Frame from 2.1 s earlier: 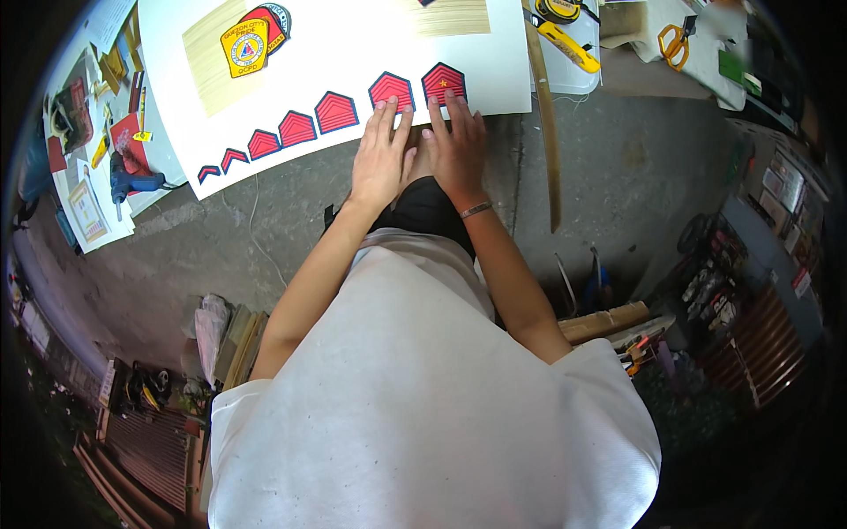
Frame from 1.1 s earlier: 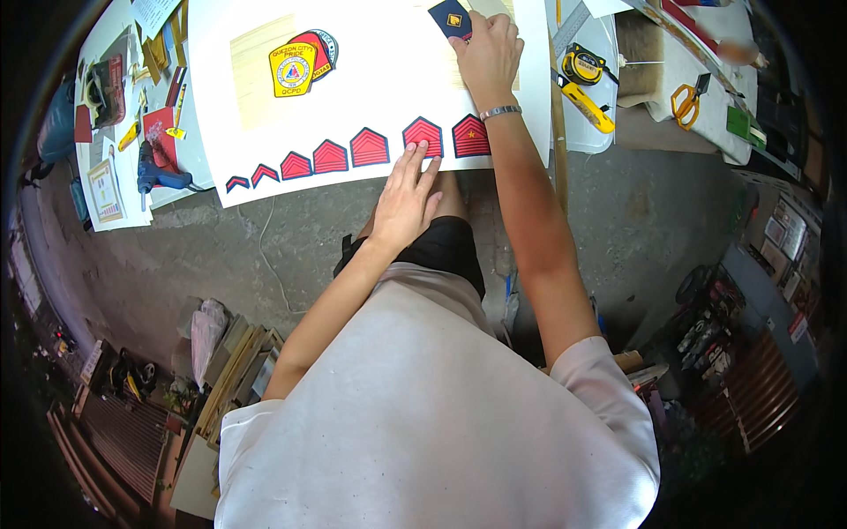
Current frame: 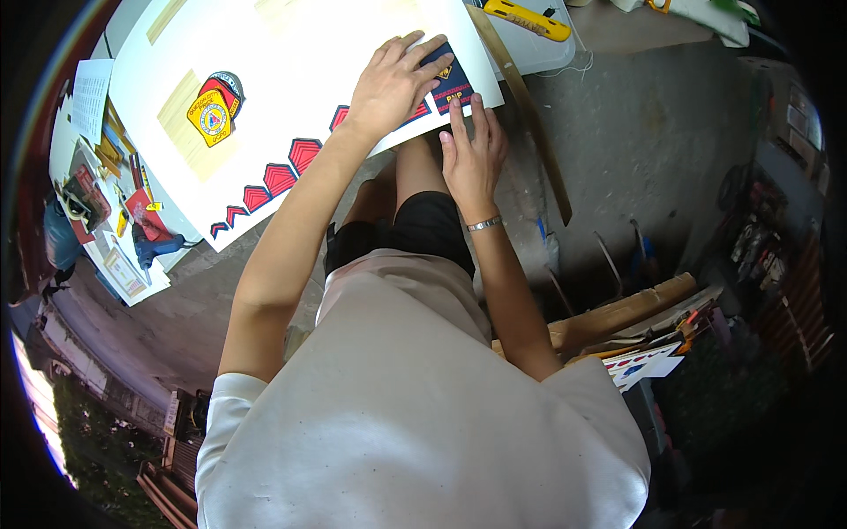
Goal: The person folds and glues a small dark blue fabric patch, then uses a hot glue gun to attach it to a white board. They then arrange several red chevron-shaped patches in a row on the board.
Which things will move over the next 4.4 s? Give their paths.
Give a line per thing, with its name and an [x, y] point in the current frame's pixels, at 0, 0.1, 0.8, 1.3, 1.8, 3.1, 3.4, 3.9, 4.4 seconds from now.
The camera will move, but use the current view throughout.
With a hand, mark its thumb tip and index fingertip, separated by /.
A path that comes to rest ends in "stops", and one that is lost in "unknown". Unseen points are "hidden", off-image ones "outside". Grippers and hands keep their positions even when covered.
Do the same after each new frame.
dark blue fabric patch: [447, 77] [451, 76] [448, 74] [438, 89] [133, 356] outside outside [161, 518] [154, 515]
left hand: [434, 81]/[449, 56] [434, 81]/[449, 55] [445, 93]/[452, 51] [425, 86]/[413, 76] [321, 147]/[321, 125] [211, 309]/[250, 315] [202, 324]/[244, 327] [178, 314]/[218, 320] [180, 298]/[182, 268]
right hand: [444, 135]/[453, 103] [441, 135]/[450, 103] [444, 137]/[453, 104] [457, 105]/[470, 101] [398, 156]/[414, 109] [241, 312]/[224, 336] [239, 330]/[229, 350] [225, 314]/[237, 287] [259, 290]/[262, 274]

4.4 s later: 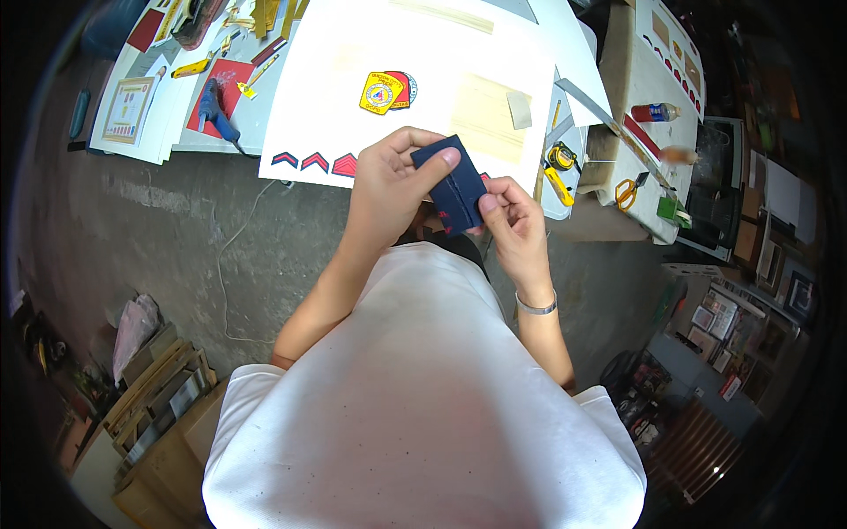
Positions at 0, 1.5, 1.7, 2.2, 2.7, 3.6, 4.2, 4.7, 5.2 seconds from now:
dark blue fabric patch: [450, 184] [544, 187] [543, 189] [531, 182] [503, 175] [500, 197] [499, 189] [496, 190] [523, 179]
left hand: [451, 155]/[446, 146] [539, 166]/[530, 164] [539, 169]/[529, 163] [530, 171]/[522, 162] [496, 163]/[491, 149] [499, 194]/[492, 178] [489, 204]/[503, 177] [484, 204]/[500, 178] [526, 189]/[499, 161]
right hand: [474, 199]/[473, 195] [557, 195]/[554, 192] [556, 194]/[552, 192] [546, 193]/[537, 192] [507, 198]/[513, 189] [502, 210]/[501, 210] [502, 202]/[506, 211] [499, 205]/[510, 211] [521, 210]/[531, 206]

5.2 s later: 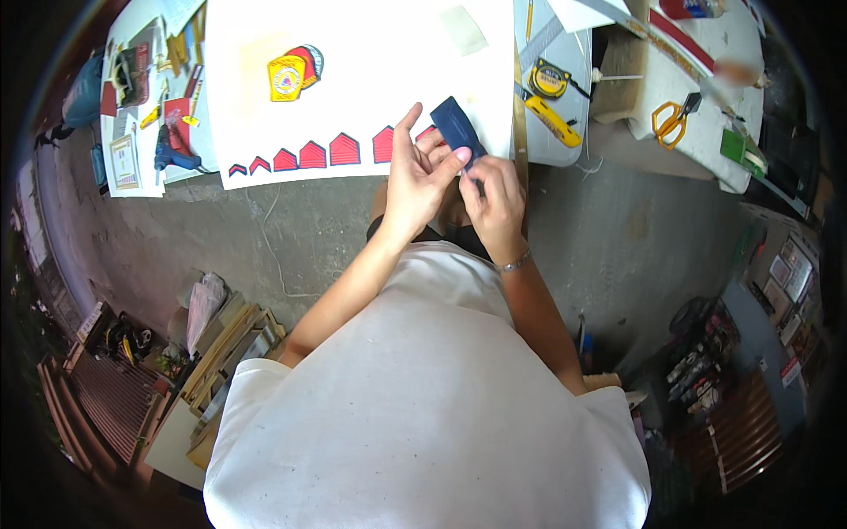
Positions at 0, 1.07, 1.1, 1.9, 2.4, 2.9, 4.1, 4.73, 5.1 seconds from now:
dark blue fabric patch: [458, 132] [285, 185] [285, 185] [276, 198] [290, 212] [303, 209] [276, 231] [287, 254] [294, 278]
left hand: [460, 149]/[427, 113] [293, 208]/[316, 186] [291, 211]/[316, 189] [259, 197]/[279, 188] [267, 204]/[285, 202] [278, 203]/[297, 204] [256, 216]/[269, 204] [265, 211]/[283, 215] [264, 223]/[278, 235]
right hand: [463, 176]/[471, 171] [339, 188]/[339, 184] [342, 188]/[341, 184] [305, 222]/[314, 206] [318, 212]/[330, 211] [328, 206]/[336, 205] [317, 173]/[341, 179] [301, 221]/[285, 218] [323, 241]/[322, 237]

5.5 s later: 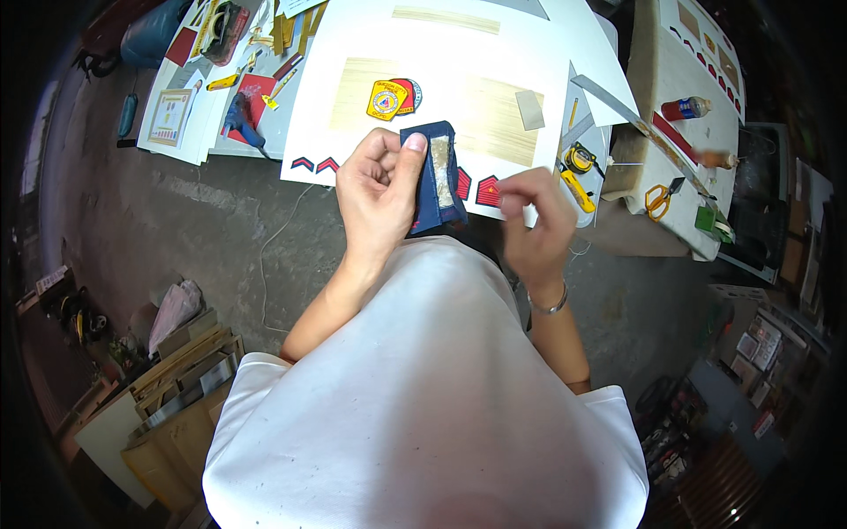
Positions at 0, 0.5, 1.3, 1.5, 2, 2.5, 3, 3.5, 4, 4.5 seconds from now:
dark blue fabric patch: [433, 177] [442, 169] [459, 184] [454, 188] [453, 197] [469, 193] [465, 187] [480, 184] [706, 241] [597, 155]
left hand: [417, 137]/[417, 157] [413, 130]/[414, 149] [439, 151]/[425, 172] [430, 151]/[418, 173] [425, 150]/[427, 164] [447, 172]/[442, 170] [440, 161]/[442, 160] [474, 167]/[462, 159] [690, 236]/[689, 211] [587, 137]/[580, 137]
right hand: [495, 191]/[504, 185] [495, 191]/[488, 192] [493, 145]/[496, 153] [492, 145]/[491, 155] [499, 149]/[493, 160] [516, 155]/[509, 162] [508, 153]/[503, 160] [624, 190]/[617, 186] [660, 203]/[658, 210] [639, 198]/[651, 208]

